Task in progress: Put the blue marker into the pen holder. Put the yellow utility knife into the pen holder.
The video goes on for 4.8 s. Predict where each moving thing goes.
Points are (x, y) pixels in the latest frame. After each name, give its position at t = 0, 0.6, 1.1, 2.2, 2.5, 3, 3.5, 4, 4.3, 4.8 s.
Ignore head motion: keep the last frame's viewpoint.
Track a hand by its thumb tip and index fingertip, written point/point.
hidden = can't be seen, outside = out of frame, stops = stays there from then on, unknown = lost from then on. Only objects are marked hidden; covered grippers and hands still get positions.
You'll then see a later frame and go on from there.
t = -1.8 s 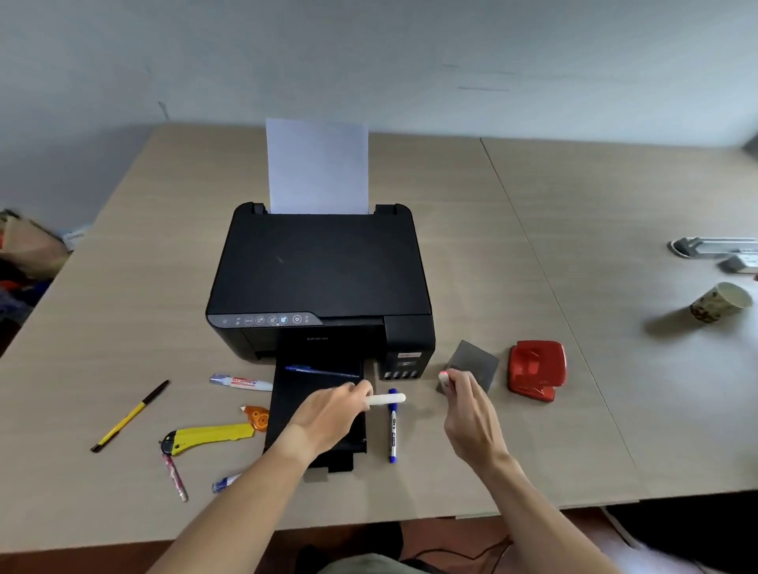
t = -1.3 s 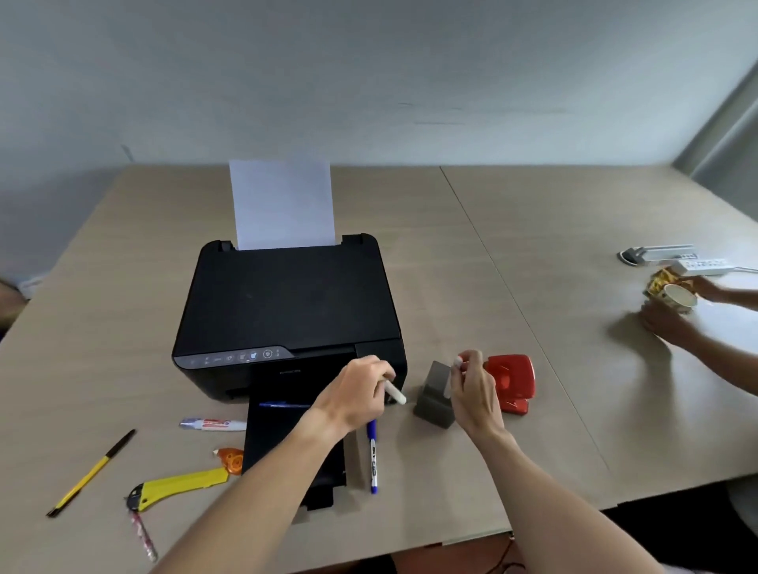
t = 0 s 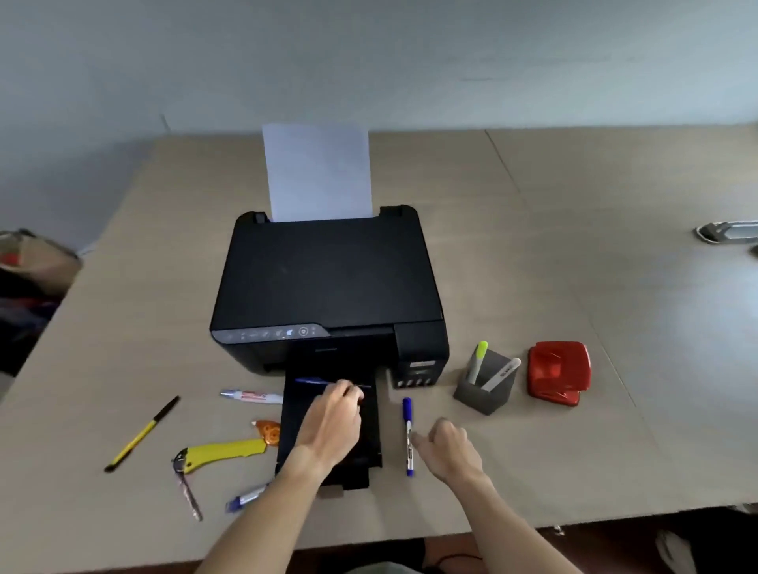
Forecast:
slim blue and white marker: (409, 437) (487, 399) (504, 385) (498, 369) (498, 369) (498, 369) (498, 369) (498, 369) (498, 369) hidden
thin blue pen: (328, 382) (342, 404) (445, 402) (493, 366) (493, 366) (493, 366) (493, 366) (493, 366) (493, 366) hidden
thick blue marker: (250, 497) (250, 497) (250, 497) (250, 497) (250, 497) (236, 508) (173, 448) (378, 387) (458, 355) (487, 363)
yellow utility knife: (220, 452) (220, 452) (220, 452) (220, 452) (220, 452) (218, 455) (234, 403) (454, 369) (515, 378) (499, 374)
left hand: (356, 408)/(361, 399) (322, 420)/(329, 397) (410, 404)/(422, 400) (298, 423)/(307, 425) (194, 501)/(204, 493) outside/(232, 548) (160, 437)/(169, 435) (376, 349)/(389, 348) (460, 328)/(468, 330) (490, 336)/(493, 332)
right hand: (417, 436)/(432, 445) (509, 432)/(503, 435) (527, 386)/(522, 378) (394, 396)/(401, 411) (271, 422)/(281, 426) (255, 461)/(241, 450) (253, 410)/(250, 410) (482, 374)/(472, 371) (547, 386)/(540, 386) (553, 364)/(544, 376)

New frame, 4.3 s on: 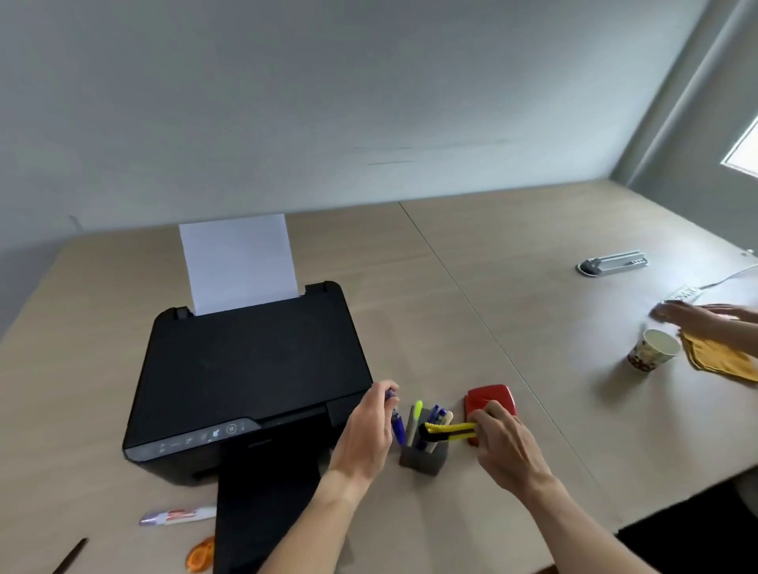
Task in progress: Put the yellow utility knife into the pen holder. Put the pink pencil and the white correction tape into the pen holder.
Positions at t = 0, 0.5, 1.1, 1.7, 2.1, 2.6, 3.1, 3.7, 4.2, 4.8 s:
thick blue marker: (396, 420) (427, 421) (430, 412) stops
pink pencil: outside outside outside outside outside outside (205, 500) (395, 425) hidden hidden
white correction pen: (179, 515) (179, 515) (179, 515) (179, 515) (169, 516) (137, 548) (250, 498) (461, 435) (447, 438) (447, 438)
left hand: (391, 394)/(400, 394) (423, 395)/(426, 390) (406, 406)/(416, 398) (119, 572)/(130, 573) outside outside (186, 526)/(190, 531) (387, 411)/(393, 408) (420, 419)/(423, 414) (302, 484)/(303, 489)
right hand: (482, 434)/(475, 435) (482, 412)/(477, 425) (460, 392)/(452, 405) (207, 517)/(213, 522) (201, 531)/(187, 509) (165, 544)/(146, 535) (263, 490)/(267, 496) (483, 435)/(468, 420) (481, 421)/(485, 438) (368, 484)/(376, 502)

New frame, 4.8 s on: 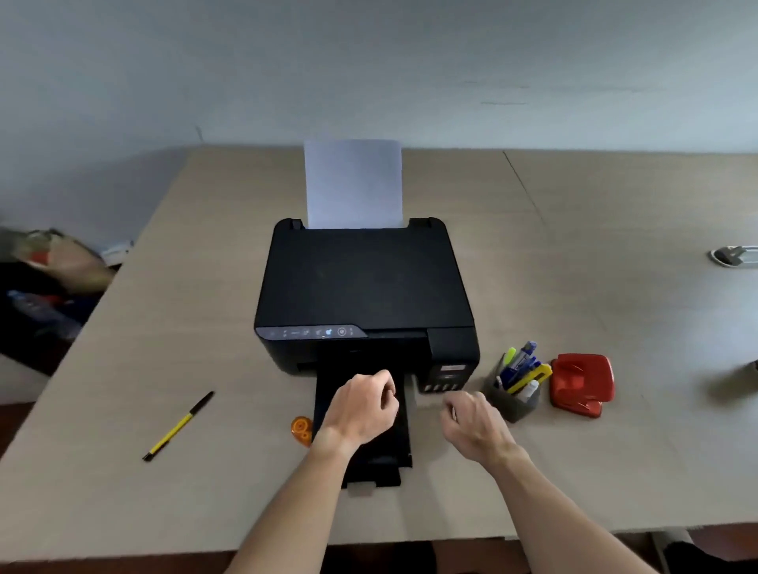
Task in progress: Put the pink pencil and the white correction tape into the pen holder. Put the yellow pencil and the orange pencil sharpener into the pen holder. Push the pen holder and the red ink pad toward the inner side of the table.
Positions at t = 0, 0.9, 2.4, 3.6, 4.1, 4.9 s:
yellow and black pen: (179, 426) (175, 432) (483, 359) hidden hidden hidden
orange correction tape dispenser: (302, 430) (282, 425) (523, 383) (521, 390) stops
dark gray pen holder: (512, 395) (512, 395) (512, 395) (506, 403) (512, 388) (495, 346)
red hole punch: (582, 382) (582, 382) (582, 382) (565, 377) (558, 383) (537, 351)
left hand: (388, 393)/(389, 398) (155, 455)/(150, 450) (470, 337)/(481, 341) (515, 402)/(542, 340) (522, 389)/(527, 344) (514, 347)/(502, 302)
right hand: (447, 408)/(454, 424) (280, 421)/(286, 412) (522, 385)/(523, 376) (581, 387)/(580, 385) (598, 394)/(600, 370) (548, 340)/(574, 339)

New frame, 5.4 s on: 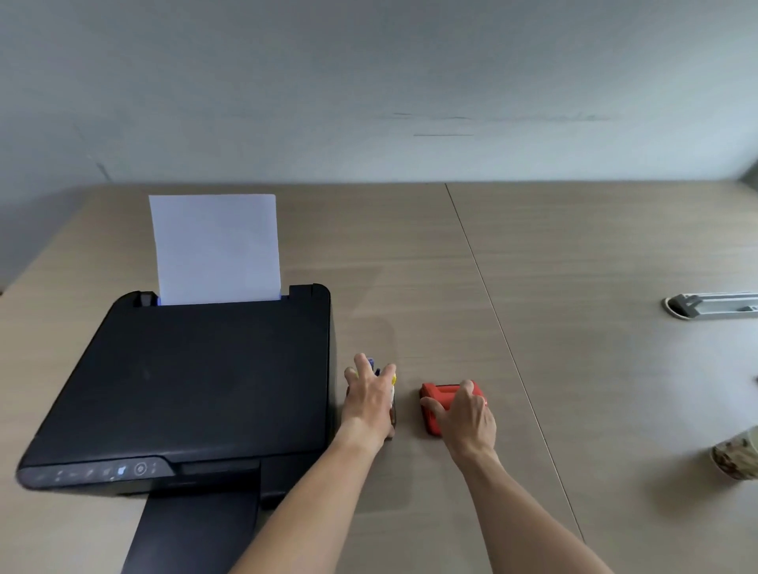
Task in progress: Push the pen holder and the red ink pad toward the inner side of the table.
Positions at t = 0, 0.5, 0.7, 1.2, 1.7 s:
dark gray pen holder: (385, 420) (384, 409) (385, 406) (382, 374) (379, 362)
red hole punch: (450, 407) (447, 404) (445, 402) (431, 366) (428, 358)
left hand: (385, 426)/(389, 369) (391, 421)/(389, 359) (389, 415)/(389, 359) (385, 376)/(385, 332) (386, 372)/(380, 313)
right hand: (424, 396)/(459, 398) (426, 399)/(458, 395) (424, 398)/(456, 393) (417, 366)/(439, 363) (414, 357)/(434, 352)

